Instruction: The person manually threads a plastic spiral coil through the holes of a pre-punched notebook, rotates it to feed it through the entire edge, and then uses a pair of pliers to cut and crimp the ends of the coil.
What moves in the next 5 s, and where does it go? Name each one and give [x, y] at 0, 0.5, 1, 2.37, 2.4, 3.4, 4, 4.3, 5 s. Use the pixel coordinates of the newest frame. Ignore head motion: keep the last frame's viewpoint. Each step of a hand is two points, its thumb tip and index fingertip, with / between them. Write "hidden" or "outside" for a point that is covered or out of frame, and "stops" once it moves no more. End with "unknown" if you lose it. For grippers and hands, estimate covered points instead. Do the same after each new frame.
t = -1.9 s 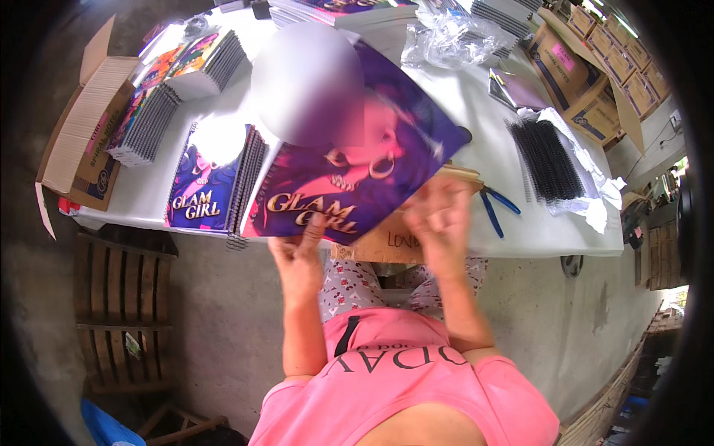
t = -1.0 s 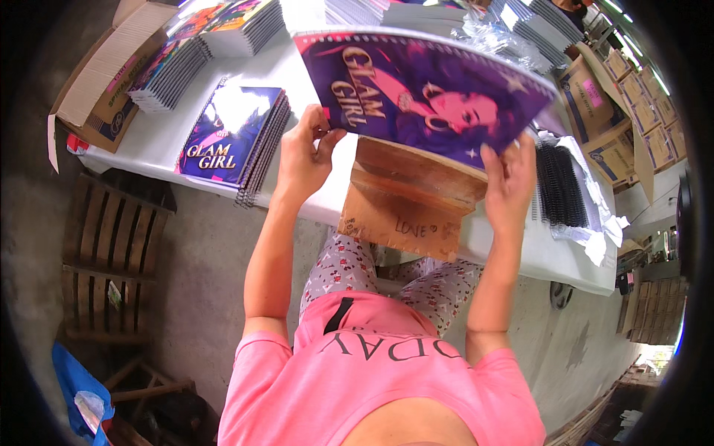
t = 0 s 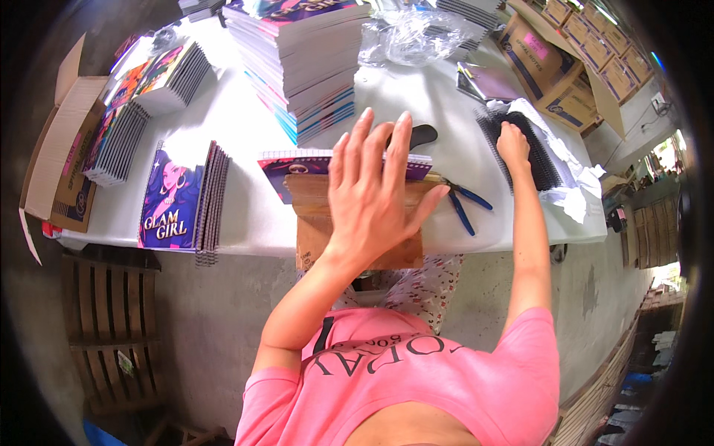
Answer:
purple Glam Girl notebook: [340, 165] [313, 177] [312, 174] [311, 174] [311, 175] [320, 181] [328, 189] [329, 198] [324, 196]
black spiral coil: [496, 139] [482, 133] [433, 172] [432, 177] [432, 177] [444, 202] [461, 210] [461, 244] [440, 220]
flat black rubber pad: [417, 136] [417, 136] [417, 136] [417, 136] [417, 136] [417, 136] [420, 127] [429, 192] [459, 200]
wooden stand marked LOVE: [359, 217] [359, 217] [359, 217] [359, 217] [359, 217] [351, 230] [351, 242] [350, 246] [341, 244]
left hand: [429, 180]/[396, 130] [404, 179]/[380, 175] [408, 181]/[385, 174] [405, 189]/[389, 176] [406, 189]/[389, 176] [399, 199]/[367, 180] [404, 210]/[364, 185] [402, 216]/[363, 190] [406, 210]/[362, 147]
right hand: [504, 136]/[504, 133] [490, 153]/[480, 123] [428, 176]/[416, 159] [434, 186]/[424, 172] [432, 186]/[423, 172] [436, 188]/[420, 187] [431, 149]/[419, 130] [438, 182]/[426, 175] [416, 175]/[408, 176]

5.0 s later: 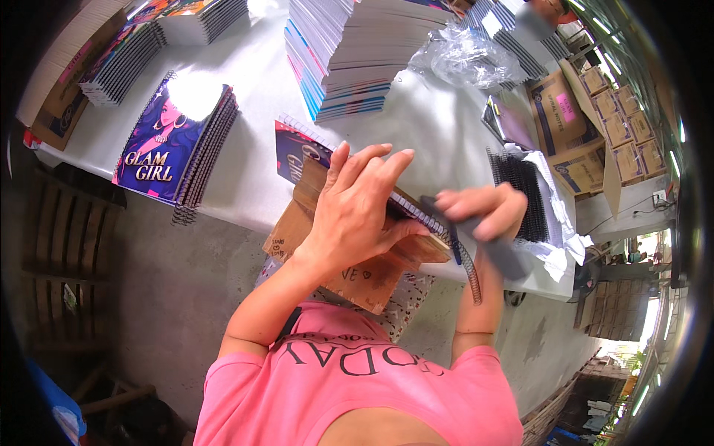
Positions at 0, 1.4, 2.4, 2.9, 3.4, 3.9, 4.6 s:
purple Glam Girl notebook: [357, 190] [366, 179] [240, 48] [336, 163] [336, 156] [296, 145] [129, 150]
black spiral coil: [457, 248] [374, 169] [281, 115] [390, 174] [387, 167] [303, 135] [104, 100]
flat black rubber pad: [480, 234] [382, 119] [467, 166] stops
blue-handled pliers: [455, 243] [455, 243] [453, 220] [405, 290] [368, 292] [476, 237] [462, 233]
wooden stand marked LOVE: [351, 243] [362, 222] stops
left hand: [421, 226]/[405, 150] [353, 168]/[295, 103] [254, 166]/[200, 139] [359, 234]/[360, 214] [344, 237]/[357, 216] [251, 188]/[221, 167] [71, 203]/[55, 190]
right hand: [442, 195]/[437, 195] [383, 140]/[354, 116] [448, 230]/[468, 209] [385, 301]/[401, 268] [360, 304]/[356, 268] [463, 244]/[479, 221] [235, 29]/outside

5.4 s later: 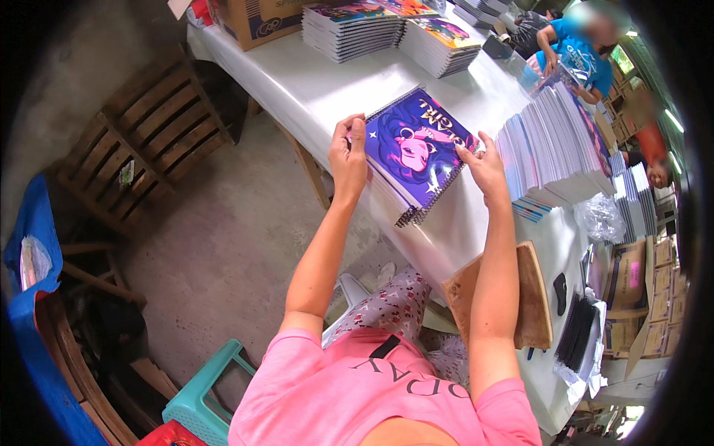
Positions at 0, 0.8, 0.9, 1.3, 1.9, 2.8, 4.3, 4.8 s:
purple Glam Girl notebook: [591, 132] [591, 132] [591, 132] [591, 132] [583, 134] [506, 308] [534, 266] [545, 262]
black spiral coil: [446, 182] [423, 193] [422, 190] [451, 180] stops
wooden stand marked LOVE: [502, 295] [502, 295] [502, 295] [502, 295] [510, 293] [524, 286] [519, 303] [527, 307]
left hand: [358, 120]/[363, 120] [323, 124]/[354, 118] [329, 120]/[355, 119] [387, 217]/[377, 174] [476, 338]/[495, 330] [485, 285]/[499, 265] [454, 238]/[476, 221] [562, 312]/[570, 278]
right hand: [456, 149]/[475, 140] [478, 137]/[461, 131] [469, 137]/[460, 131] [537, 113]/[553, 107] [607, 169]/[611, 175] [513, 331]/[521, 322] [533, 310]/[541, 300] [567, 322]/[581, 304]

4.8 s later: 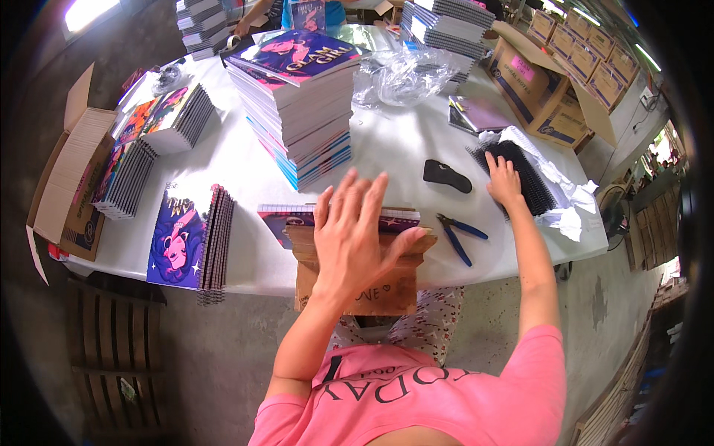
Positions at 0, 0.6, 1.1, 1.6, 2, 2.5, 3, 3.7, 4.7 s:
purple Glam Girl notebook: [324, 217] [334, 221] [328, 219] [331, 220] [329, 219] [327, 219] [331, 231] [338, 233] [346, 225]
black spiral coil: hidden [493, 166] [442, 207] [443, 216] [443, 226] [450, 223] [450, 223] [473, 250] [439, 231]
flat black rubber pad: [447, 175] [447, 175] [447, 175] [447, 175] [447, 175] [447, 175] [466, 171] [429, 206] [394, 209]
wooden stand marked LOVE: [359, 262] [359, 262] [359, 262] [359, 262] [359, 262] [359, 262] [357, 271] [348, 283] [350, 284]
left hand: [413, 225]/[376, 194] [419, 225]/[393, 213] [416, 227]/[388, 212] [408, 227]/[388, 215] [408, 229]/[381, 212] [405, 232]/[378, 221] [404, 248]/[377, 227] [409, 251]/[374, 197] [372, 228]/[322, 210]
right hand: [496, 181]/[491, 154] [496, 167]/[484, 133] [442, 209]/[433, 198] [434, 226]/[429, 213] [436, 225]/[432, 212] [454, 192]/[437, 182] [456, 192]/[444, 176] [421, 216]/[406, 210] [399, 205]/[382, 203]

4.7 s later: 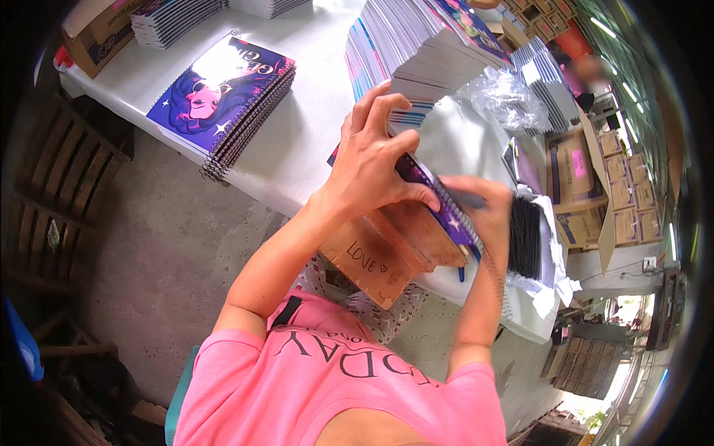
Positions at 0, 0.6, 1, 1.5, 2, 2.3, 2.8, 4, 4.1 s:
purple Glam Girl notebook: [418, 184] [417, 187] [418, 187] [412, 184] [411, 182] [418, 139] [432, 182] [410, 165] [409, 164]
black spiral coil: [474, 240] [454, 222] [449, 209] [436, 194] [423, 183] [436, 122] [423, 166] [455, 191] [455, 190]
flat black rubber pad: [463, 198] [472, 201] [464, 153] [440, 162] [458, 136] [477, 188] stops
blue-handled pliers: [462, 271] [462, 271] [462, 271] [462, 271] [462, 271] [462, 271] [462, 271] [403, 285] [401, 285]
left hand: [433, 202]/[401, 155] [414, 186]/[387, 135] [411, 182]/[386, 132] [404, 173]/[372, 120] [389, 139]/[367, 130] [381, 58]/[374, 71] [339, 138]/[301, 107] [377, 237]/[417, 226] [376, 237]/[416, 227]
right hand: [465, 197]/[458, 187] [448, 182]/[443, 162] [440, 159]/[430, 136] [424, 153]/[411, 129] [470, 161]/[461, 140] [496, 211]/[519, 182] [505, 231]/[524, 209] [401, 295]/[405, 267] [403, 295]/[401, 268]

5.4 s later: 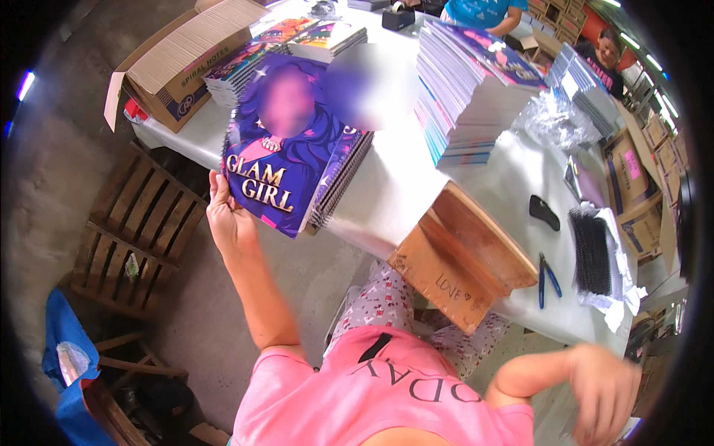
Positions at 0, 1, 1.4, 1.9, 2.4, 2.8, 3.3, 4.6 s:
purple Glam Girl notebook: [284, 143] [308, 155] [299, 148] stops
purple Glam Girl notebook: [496, 54] [496, 54] [496, 54] [480, 55] [503, 72] [512, 103] [459, 254] [472, 201]
black spiral coil: [231, 128] [281, 128] [269, 130] stops
wooden stand marked LOVE: [463, 256] [463, 256] [463, 256] [455, 253] [469, 245] [502, 248] stops
left hand: [216, 176]/[214, 168] [234, 160]/[259, 152] [225, 209]/[216, 193] [437, 309]/[452, 296] [454, 302]/[464, 286] [477, 204]/[479, 178] [426, 244]/[425, 228] [398, 213]/[404, 188]

